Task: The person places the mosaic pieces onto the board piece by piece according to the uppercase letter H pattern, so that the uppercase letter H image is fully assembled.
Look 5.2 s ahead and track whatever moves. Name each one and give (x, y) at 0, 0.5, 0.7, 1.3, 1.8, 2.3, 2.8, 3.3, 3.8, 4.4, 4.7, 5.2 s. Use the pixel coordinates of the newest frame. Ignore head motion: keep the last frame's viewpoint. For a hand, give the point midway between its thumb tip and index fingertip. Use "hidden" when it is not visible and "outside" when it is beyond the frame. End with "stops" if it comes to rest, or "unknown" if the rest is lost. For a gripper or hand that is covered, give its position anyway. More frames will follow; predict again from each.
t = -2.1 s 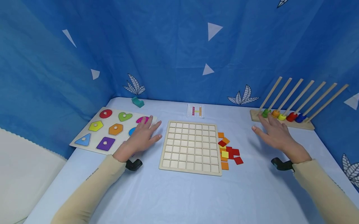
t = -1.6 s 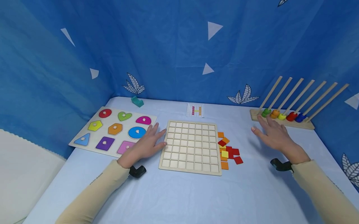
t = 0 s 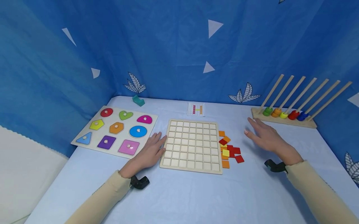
red square mosaic tile: (223, 142) (223, 142) (223, 142) (223, 142) (223, 142) (223, 142) (222, 142) (223, 142) (223, 142) (223, 141) (217, 136) (199, 129)
right hand: (247, 126) (240, 132) (237, 135) (230, 141) (224, 141) (223, 143) (223, 143) (223, 144) (223, 145) (223, 143) (217, 139) (198, 131)

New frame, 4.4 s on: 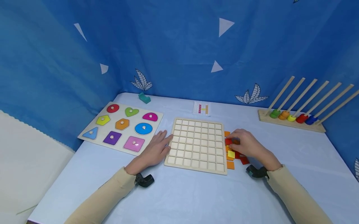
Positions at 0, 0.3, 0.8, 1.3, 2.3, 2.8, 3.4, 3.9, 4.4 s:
red square mosaic tile: (228, 141) (223, 137) (204, 128) (195, 128) (191, 128) stops
right hand: (228, 143) (222, 140) (203, 131) (193, 130) (190, 129) (198, 129) (228, 138) (241, 147) (243, 149)

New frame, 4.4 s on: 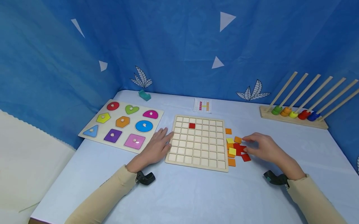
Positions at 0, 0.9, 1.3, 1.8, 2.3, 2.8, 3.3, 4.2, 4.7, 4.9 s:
red square mosaic tile: (243, 149) (243, 149) (243, 148) (244, 148) (244, 147) (244, 146) (245, 146) (223, 132) (208, 128) (202, 128)
right hand: (245, 146) (243, 148) (243, 149) (244, 150) (244, 149) (243, 149) (244, 148) (222, 136) (206, 131) (201, 130)

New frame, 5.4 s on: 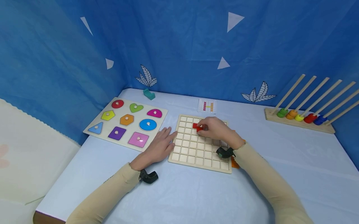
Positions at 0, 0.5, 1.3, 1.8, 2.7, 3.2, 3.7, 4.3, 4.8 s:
right hand: (197, 131) (194, 131) (193, 133) (193, 133) (193, 134) (193, 134) (209, 130) (237, 141) (247, 156)

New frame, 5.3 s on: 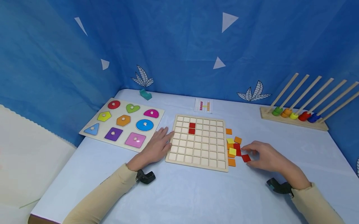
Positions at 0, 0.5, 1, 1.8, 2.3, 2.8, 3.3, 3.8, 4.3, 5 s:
red square mosaic tile: (246, 158) (245, 158) (246, 157) (246, 156) (246, 155) (246, 153) (246, 152) (243, 147) (234, 141) (218, 136)
right hand: (244, 160) (245, 160) (245, 160) (245, 160) (245, 158) (245, 157) (245, 155) (243, 150) (233, 144) (217, 139)

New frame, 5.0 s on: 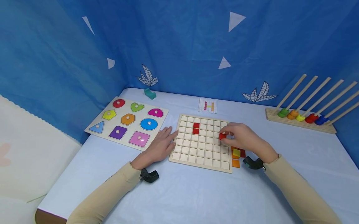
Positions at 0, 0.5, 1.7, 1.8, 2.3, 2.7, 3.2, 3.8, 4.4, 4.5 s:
red square mosaic tile: (223, 136) (208, 134) (197, 137) stops
right hand: (221, 139) (206, 137) (196, 139) (195, 139) (194, 139) (195, 138) (212, 136) (238, 143) (243, 148) (242, 149)

